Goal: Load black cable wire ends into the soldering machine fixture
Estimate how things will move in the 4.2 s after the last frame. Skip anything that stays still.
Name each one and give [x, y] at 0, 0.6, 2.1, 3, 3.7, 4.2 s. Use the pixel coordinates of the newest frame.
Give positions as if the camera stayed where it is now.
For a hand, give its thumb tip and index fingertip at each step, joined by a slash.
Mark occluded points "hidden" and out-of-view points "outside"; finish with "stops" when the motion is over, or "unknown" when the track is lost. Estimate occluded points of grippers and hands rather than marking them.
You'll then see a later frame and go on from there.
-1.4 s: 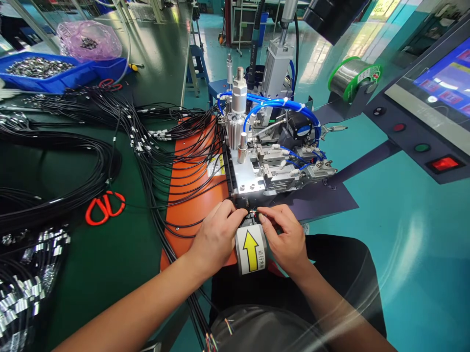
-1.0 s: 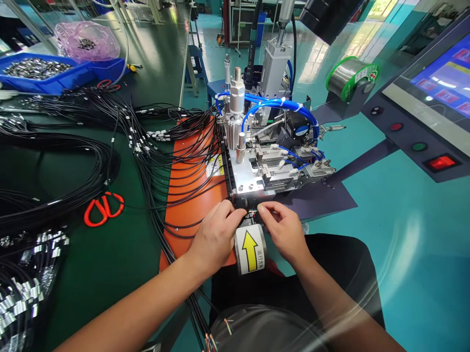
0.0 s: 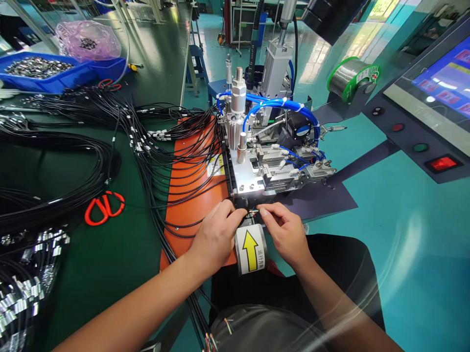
right hand: [263, 211]/[256, 209] [258, 207]/[256, 215] [256, 213]/[256, 223] [263, 209]/[255, 204] [260, 206]/[258, 213] [258, 206]/[257, 216]

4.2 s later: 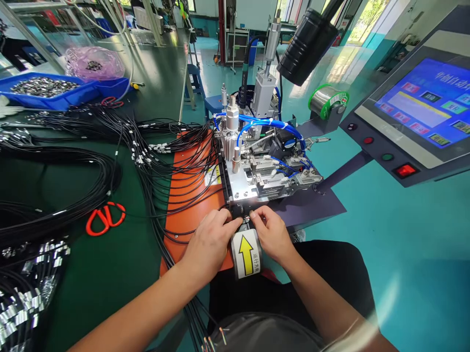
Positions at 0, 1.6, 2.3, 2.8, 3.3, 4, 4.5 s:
black cable with stripped wire ends: [246, 218] [206, 222] stops
left hand: [231, 229]/[241, 223] [248, 253]/[259, 246] unknown

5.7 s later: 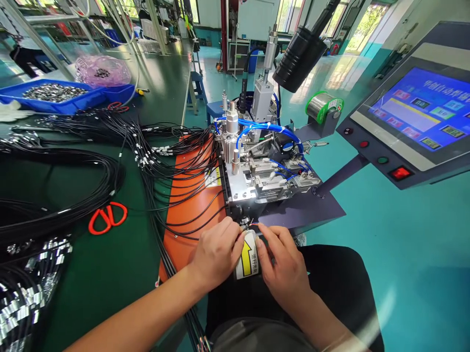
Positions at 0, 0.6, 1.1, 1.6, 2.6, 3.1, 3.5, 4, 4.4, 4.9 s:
left hand: [243, 233]/[239, 240] [244, 233]/[238, 244] [243, 233]/[240, 241] [244, 233]/[239, 242] [245, 233]/[248, 236] stops
right hand: [263, 244]/[258, 225] [258, 230]/[256, 232] [264, 235]/[260, 226] [259, 232]/[255, 231] [256, 238]/[247, 234] [255, 231]/[251, 232] [254, 230]/[251, 232] [256, 235]/[254, 235] [254, 230]/[252, 231] [252, 230]/[251, 231]

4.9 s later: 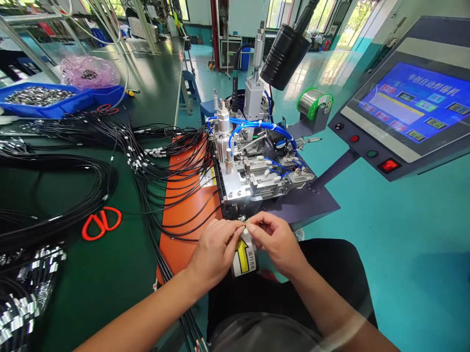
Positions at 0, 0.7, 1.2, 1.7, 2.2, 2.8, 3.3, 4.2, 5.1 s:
left hand: [242, 232]/[246, 232] [241, 231]/[246, 229] [239, 230]/[244, 224] [239, 229]/[243, 227] [230, 225]/[239, 220] stops
right hand: [247, 228]/[247, 229] [245, 224]/[246, 227] [250, 221]/[250, 226] [254, 215]/[254, 223] [248, 213]/[248, 220] stops

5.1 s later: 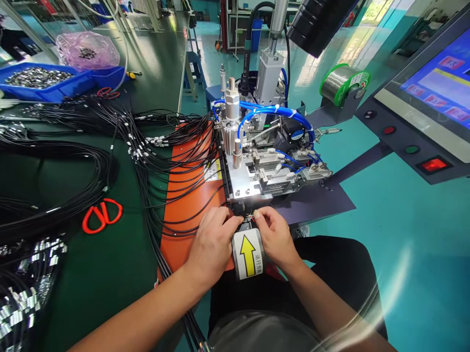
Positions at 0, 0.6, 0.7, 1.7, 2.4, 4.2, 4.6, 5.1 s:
black cable with stripped wire ends: [248, 218] [248, 219] [248, 219] [248, 218] [247, 217] [206, 217] stops
black cable with stripped wire ends: hidden hidden hidden hidden hidden hidden [251, 232] [254, 221]
bunch of black cables: [162, 264] [162, 264] [162, 264] [162, 264] [162, 264] [169, 244] [170, 249] [175, 248]
left hand: [233, 224]/[243, 220] [233, 225]/[242, 220] [233, 225]/[243, 220] [233, 225]/[244, 220] [231, 225]/[243, 220] [254, 250]/[269, 236] [251, 234]/[257, 228] [247, 232]/[249, 231]
right hand: [257, 212]/[254, 219] [254, 218]/[254, 225] [255, 218]/[255, 224] [257, 212]/[254, 215] [256, 209]/[256, 217] [241, 268]/[234, 288] [256, 238]/[250, 242] [267, 231]/[267, 220]

